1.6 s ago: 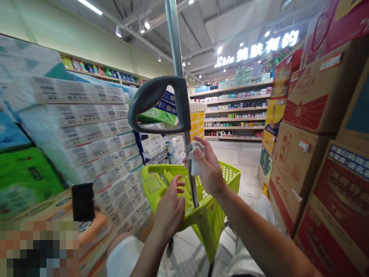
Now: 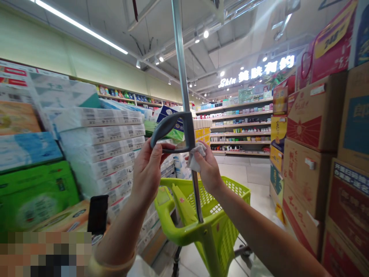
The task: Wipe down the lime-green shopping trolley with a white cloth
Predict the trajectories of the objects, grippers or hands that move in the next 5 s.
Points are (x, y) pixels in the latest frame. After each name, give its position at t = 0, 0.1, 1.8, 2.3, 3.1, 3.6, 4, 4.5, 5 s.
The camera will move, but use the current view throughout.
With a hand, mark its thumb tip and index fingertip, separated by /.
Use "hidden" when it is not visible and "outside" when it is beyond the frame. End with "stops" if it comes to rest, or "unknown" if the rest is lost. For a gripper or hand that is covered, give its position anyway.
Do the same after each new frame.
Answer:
lime-green shopping trolley: (205, 212) (202, 213) (205, 220) (207, 218) (210, 215) (209, 214) (209, 209) (206, 206) (208, 210)
white cloth: (197, 157) (197, 140) (158, 135) hidden hidden hidden (201, 125) (193, 160) (199, 178)
left hand: (161, 143)/(165, 144) (163, 141)/(166, 145) (155, 134)/(167, 136) unknown
right hand: (195, 147)/(197, 140) (195, 133)/(199, 127) (165, 130)/(151, 129) (160, 150)/(150, 153) (180, 162)/(162, 162) (205, 170)/(191, 173) (194, 134)/(190, 117) (193, 150)/(184, 149) (196, 173)/(191, 166)

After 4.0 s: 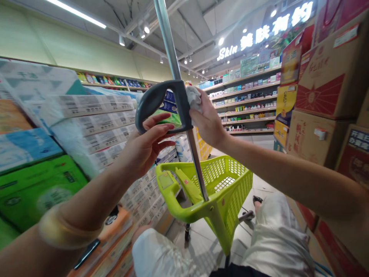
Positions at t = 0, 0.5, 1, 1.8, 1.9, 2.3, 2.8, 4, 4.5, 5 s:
white cloth: (194, 99) (189, 141) (197, 160) (204, 179) (205, 188) (209, 194) (207, 200) (206, 196) (205, 197) (211, 179)
left hand: (170, 128)/(172, 117) (164, 127)/(175, 123) (190, 151)/(192, 154) (195, 181)/(196, 170) unknown
right hand: (186, 111)/(179, 89) (188, 131)/(177, 130) (193, 155)/(188, 148) (200, 179)/(195, 172) (201, 188)/(197, 181) (211, 200)/(202, 189) (204, 203)/(199, 193) (197, 208)/(193, 210) (204, 201)/(200, 184) (212, 184)/(207, 172)

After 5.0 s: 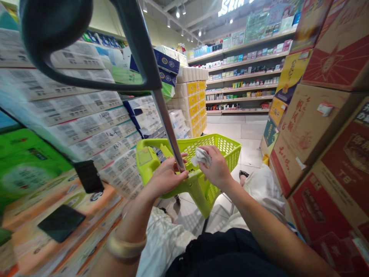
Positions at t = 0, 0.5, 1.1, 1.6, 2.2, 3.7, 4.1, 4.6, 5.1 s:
white cloth: (201, 157) (190, 176) (191, 172) (188, 173) (186, 174) (179, 176) (192, 174) (187, 172) (191, 174)
left hand: (188, 172)/(189, 157) (184, 169)/(182, 163) (183, 174)/(178, 155) (179, 175)/(171, 152) (178, 176)/(170, 153) (164, 178)/(149, 153) (185, 193)/(185, 169) (189, 193)/(187, 173) (188, 193)/(187, 172)
right hand: (202, 162)/(197, 150) (192, 181)/(186, 172) (192, 178)/(185, 169) (191, 178)/(184, 170) (188, 180)/(182, 172) (184, 182)/(176, 173) (194, 179)/(188, 171) (189, 176)/(185, 171) (193, 177)/(187, 172)

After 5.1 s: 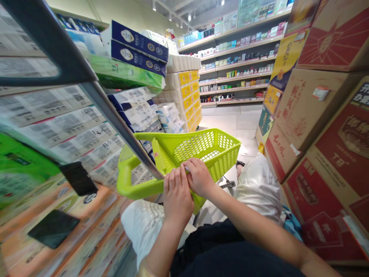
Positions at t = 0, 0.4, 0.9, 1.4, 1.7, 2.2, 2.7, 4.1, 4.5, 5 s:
white cloth: (187, 168) (187, 169) (187, 169) (187, 168) (190, 167) (187, 169) (187, 170) (192, 168) (206, 162) (202, 164)
right hand: (189, 171)/(182, 167) (191, 171)/(183, 167) (191, 171)/(183, 167) (192, 171)/(184, 167) (194, 170)/(186, 165) (191, 170)/(183, 167) (192, 173)/(183, 167) (198, 172)/(188, 165) (208, 166)/(199, 159) (205, 168)/(196, 161)

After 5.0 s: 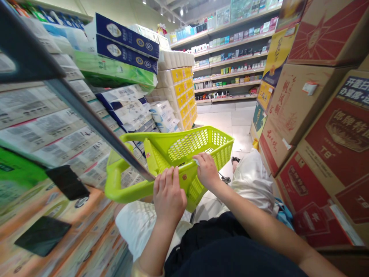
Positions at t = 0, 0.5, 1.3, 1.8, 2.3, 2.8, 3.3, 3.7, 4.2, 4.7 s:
white cloth: (197, 162) (201, 163) (185, 175) (184, 176) (184, 174) (186, 174) (198, 167) (203, 164) (188, 174) (191, 164)
right hand: (199, 166)/(190, 159) (203, 169)/(195, 159) (189, 177)/(184, 173) (189, 176)/(183, 171) (188, 176)/(182, 171) (190, 175)/(185, 169) (198, 169)/(195, 163) (203, 166)/(199, 162) (193, 175)/(188, 170) (194, 168)/(185, 160)

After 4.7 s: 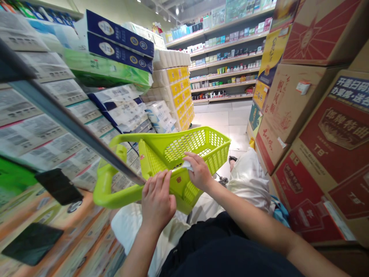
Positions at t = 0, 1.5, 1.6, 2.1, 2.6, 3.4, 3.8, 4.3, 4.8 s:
white cloth: (188, 165) (190, 166) (200, 162) (192, 167) (181, 169) (198, 162) (187, 168) (182, 168) (185, 168)
left hand: (168, 193)/(172, 171) (176, 180)/(176, 167) stops
right hand: (190, 169)/(182, 161) (192, 169)/(187, 163) (200, 166)/(195, 160) (197, 169)/(189, 163) (187, 172)/(179, 166) (200, 166)/(193, 160) (191, 170)/(184, 165) (187, 170)/(180, 166) (190, 169)/(183, 164)

